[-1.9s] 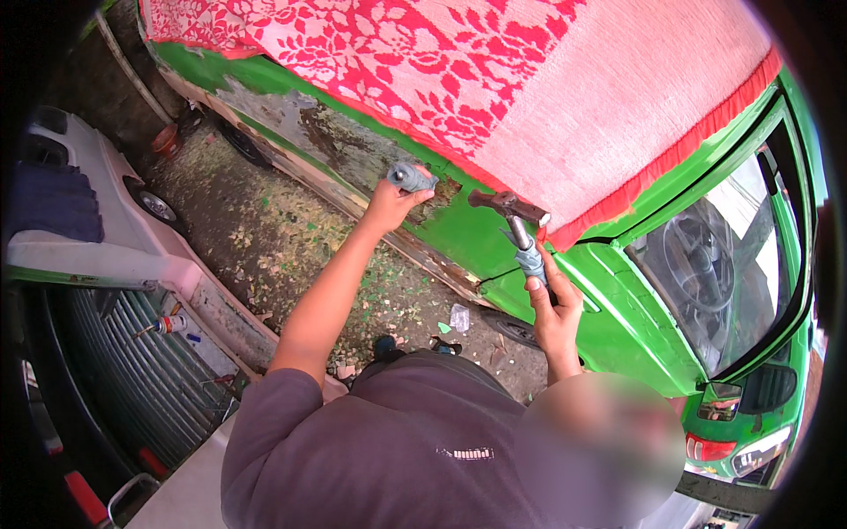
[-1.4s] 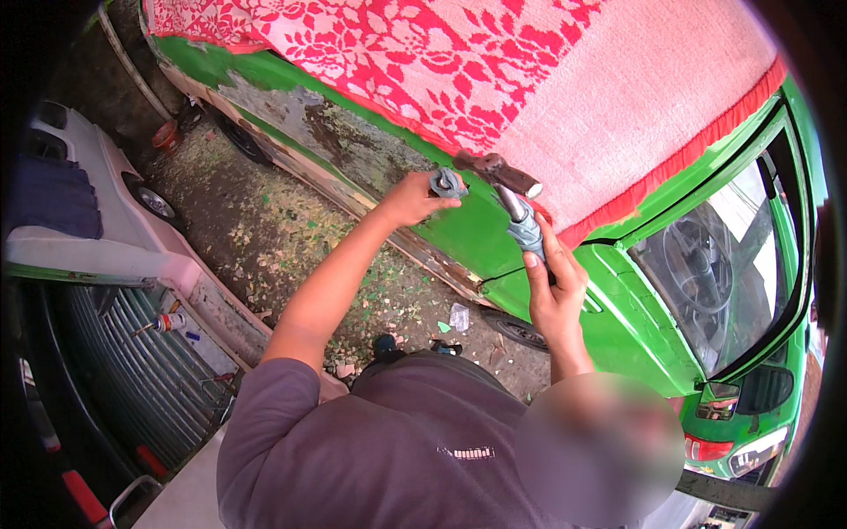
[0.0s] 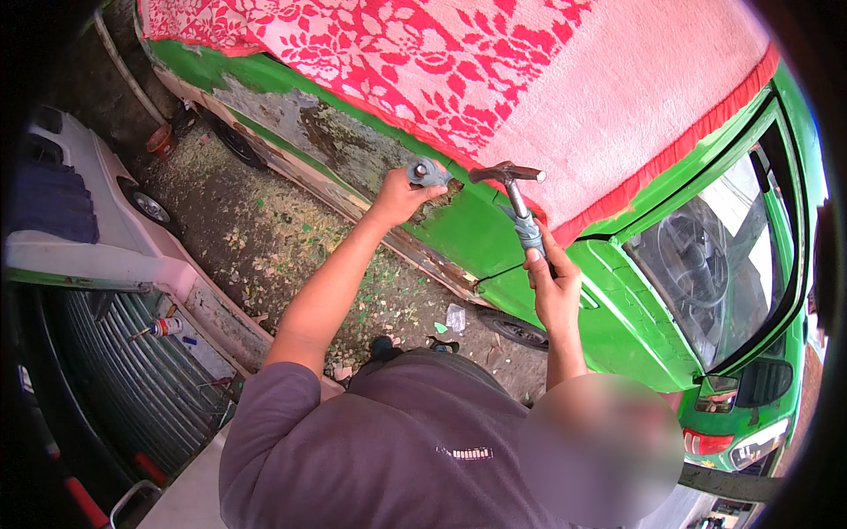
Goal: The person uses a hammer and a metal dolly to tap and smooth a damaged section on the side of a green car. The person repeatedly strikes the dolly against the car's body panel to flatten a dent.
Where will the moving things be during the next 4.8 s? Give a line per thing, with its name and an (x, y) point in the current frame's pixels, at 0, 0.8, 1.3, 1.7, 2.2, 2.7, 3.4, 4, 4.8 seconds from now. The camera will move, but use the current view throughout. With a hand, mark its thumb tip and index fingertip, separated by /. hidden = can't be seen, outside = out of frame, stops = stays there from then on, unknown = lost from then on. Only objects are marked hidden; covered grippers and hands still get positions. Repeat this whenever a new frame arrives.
claw hammer with grey-wrapped handle: (524, 221) (486, 210) (487, 213) (497, 216) (451, 193) (419, 191) (443, 201) (506, 206) (467, 202)
yellow-handled screwdriver with grey wrap: (427, 175) (421, 186) (408, 186) (398, 182) (401, 185) (401, 184) (425, 212) (402, 192) (423, 206)
left hand: (444, 192)/(440, 176) (438, 203)/(439, 187) (428, 203)/(423, 191) (420, 196)/(418, 181) (424, 198)/(421, 181) (425, 201)/(430, 184) (437, 226)/(436, 206) (423, 205)/(422, 189) (438, 217)/(435, 201)
right hand: (528, 253)/(536, 227) (497, 245)/(503, 204) (503, 244)/(505, 207) (510, 248)/(515, 217) (473, 231)/(476, 198) (451, 219)/(447, 187) (467, 228)/(466, 197) (516, 243)/(524, 215) (492, 227)/(492, 196)

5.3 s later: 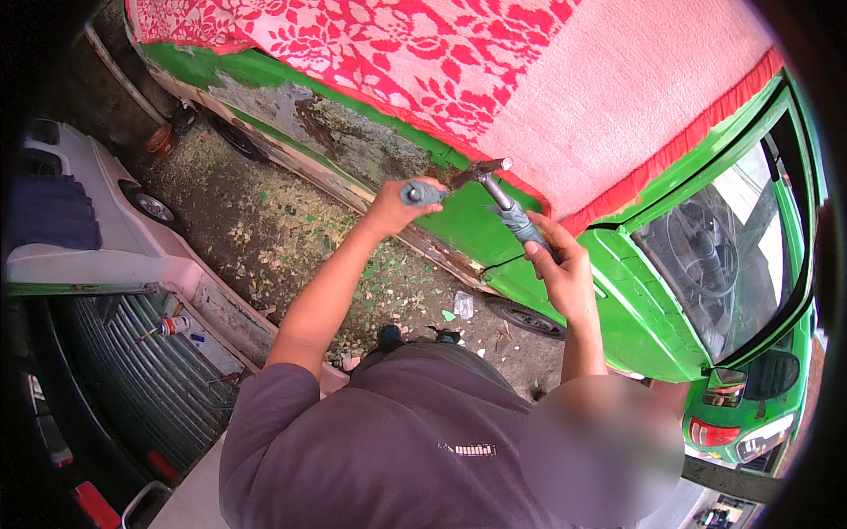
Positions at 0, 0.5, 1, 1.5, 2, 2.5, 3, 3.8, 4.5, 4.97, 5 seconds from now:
claw hammer with grey-wrapped handle: (511, 213) (516, 232) (507, 243) (497, 241) (494, 225) (517, 228) (478, 269) (526, 248) (503, 240) (488, 223) (490, 220)
yellow-handled screwdriver with grey wrap: (420, 194) (424, 222) (438, 198) (447, 184) (442, 187) (429, 245) (447, 221) (439, 180) (447, 181) stops
left hand: (440, 212)/(440, 193) (439, 227)/(440, 208) (450, 212)/(451, 192) (452, 203)/(453, 184) (452, 205)/(455, 187) (431, 242)/(447, 227) (453, 228)/(460, 213) (459, 197)/(454, 190) (462, 198)/(459, 188) stops
right hand: (525, 247)/(529, 219) (530, 265)/(533, 237) (515, 281)/(525, 253) (495, 273)/(507, 243) (503, 252)/(515, 224) (518, 261)/(529, 233) (498, 306)/(508, 276) (520, 277)/(535, 249) (505, 265)/(518, 232) (501, 257)/(510, 222) (502, 256)/(513, 221)

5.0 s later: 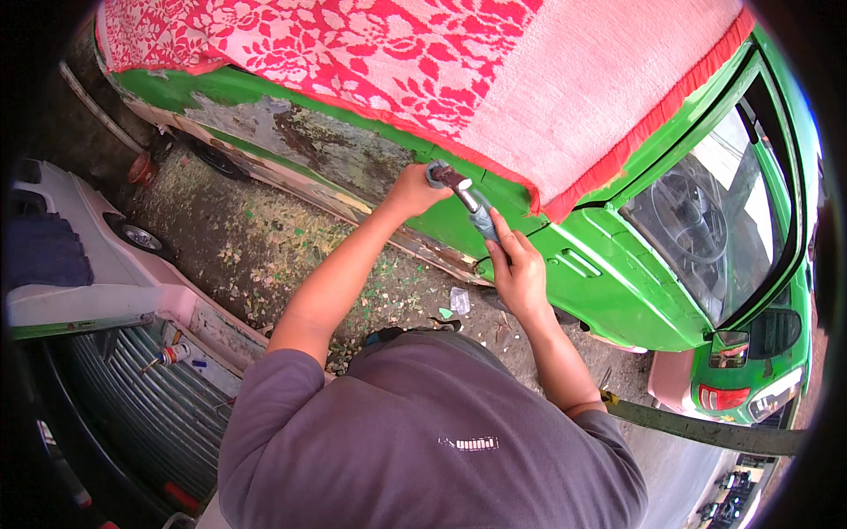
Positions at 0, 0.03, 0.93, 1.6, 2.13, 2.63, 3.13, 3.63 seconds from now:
claw hammer with grey-wrapped handle: (479, 214) (481, 211) (491, 205) (485, 208) (491, 200) (471, 198) (499, 213) (492, 222)
yellow-handled screwdriver with grey wrap: (435, 176) (437, 175) (434, 175) (431, 181) (427, 174) (420, 174) (406, 172) (404, 173)
left hand: (452, 188)/(445, 182) (453, 189)/(446, 183) (460, 186)/(448, 182) (453, 186)/(445, 183) (449, 184)/(440, 183) (443, 185)/(436, 178) (435, 177)/(424, 176) (436, 176)/(423, 176)
right hand: (496, 246)/(500, 210) (496, 244)/(503, 209) (495, 236)/(505, 200) (494, 239)/(502, 205) (492, 225)/(499, 193) (486, 228)/(491, 198) (503, 240)/(509, 215) (498, 252)/(503, 225)

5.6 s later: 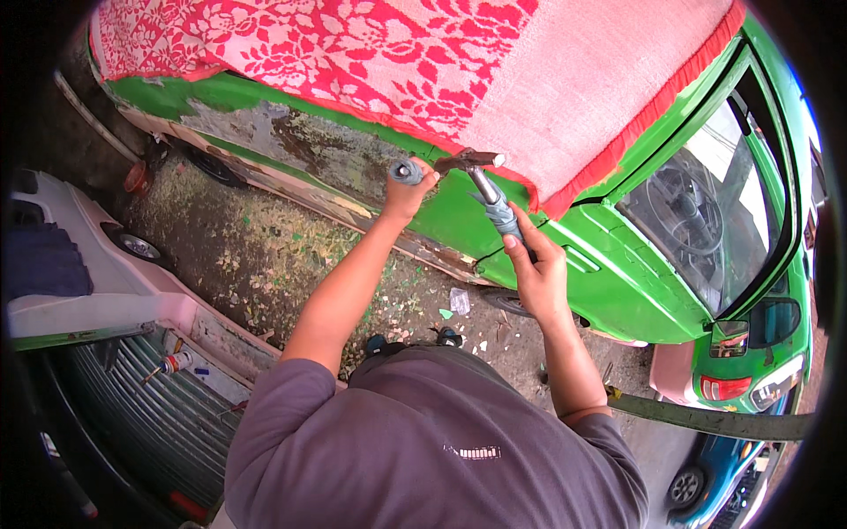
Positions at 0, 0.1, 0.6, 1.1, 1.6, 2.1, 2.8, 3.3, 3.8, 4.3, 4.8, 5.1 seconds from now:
claw hammer with grey-wrapped handle: (495, 205) (497, 210) (487, 212) (486, 203) (500, 218) (479, 217) (502, 216) (467, 222) (512, 234) (511, 234) (471, 255) (493, 232)
yellow-handled screwdriver with grey wrap: (406, 172) (407, 171) (409, 174) (408, 176) (426, 188) (427, 189) (417, 188) (427, 196) (399, 201) (404, 215) (403, 212) (408, 218)
left hand: (438, 176)/(427, 175) (439, 175)/(429, 174) (439, 179)/(428, 173) (437, 177)/(425, 177) (451, 191)/(442, 190) (446, 194)/(439, 190) (444, 193)/(433, 190) (452, 200)/(442, 201) (429, 195)/(418, 198) (434, 202)/(426, 203) (435, 200)/(425, 202) (430, 212)/(422, 214)
right hand: (506, 240)/(512, 205) (507, 244)/(513, 213) (499, 246)/(507, 211) (498, 239)/(504, 201) (506, 251)/(512, 220) (498, 246)/(499, 212) (509, 249)/(517, 219) (486, 260)/(488, 226) (517, 261)/(522, 233) (521, 258)/(520, 234) (493, 273)/(493, 239) (507, 262)/(510, 231)

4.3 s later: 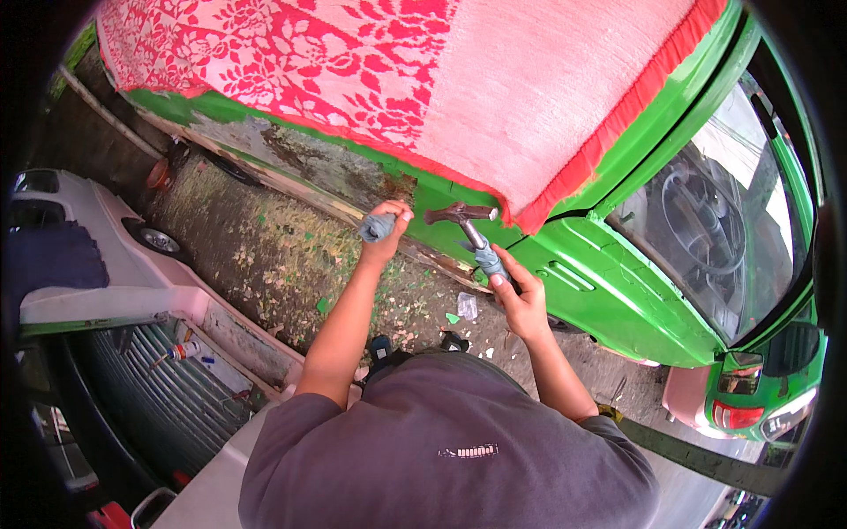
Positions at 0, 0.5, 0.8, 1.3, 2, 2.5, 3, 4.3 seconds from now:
claw hammer with grey-wrapped handle: (482, 251) (414, 278) (452, 251) (471, 257) (464, 247) (484, 249) (489, 253) (487, 238)
yellow-handled screwdriver with grey wrap: (377, 227) (378, 224) (388, 229) (364, 196) (352, 210) (383, 235) (388, 239) (395, 228)
left hand: (408, 215)/(400, 216) (411, 212)/(400, 214) (410, 223)/(402, 225) (388, 200)/(384, 192) (318, 183)/(330, 183) (355, 211)/(361, 214) (357, 208)/(360, 216) (386, 206)/(395, 209)
right hand: (490, 279)/(493, 251) (442, 297)/(435, 263) (466, 284)/(469, 250) (468, 287)/(484, 257) (443, 269)/(459, 260) (458, 269)/(478, 256) (460, 274)/(483, 260) (447, 256)/(473, 239)

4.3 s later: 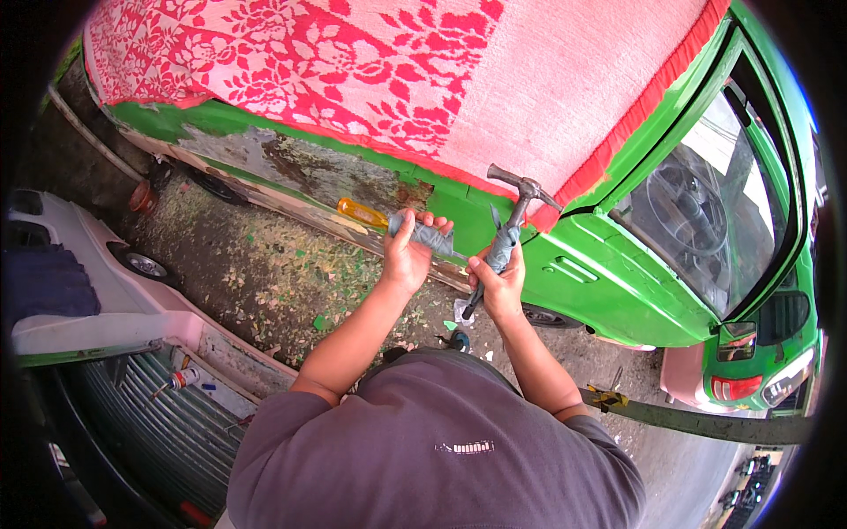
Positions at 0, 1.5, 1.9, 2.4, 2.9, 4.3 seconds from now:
claw hammer with grey-wrapped handle: (507, 238) (531, 236) (531, 237) (530, 234) (526, 234) (506, 244)
yellow-handled screwdriver with grey wrap: (418, 234) (445, 226) (439, 230) (442, 225) (436, 230) (425, 256)
left hand: (409, 213)/(417, 216) (422, 231)/(419, 228) (409, 227)/(410, 225) (419, 228)/(402, 221) (407, 225)/(390, 230) (403, 247)/(410, 239)
right hand: (471, 258)/(493, 240) (498, 253)/(516, 239) (499, 255)/(517, 239) (497, 250)/(515, 236) (494, 253)/(512, 238) (480, 262)/(493, 252)

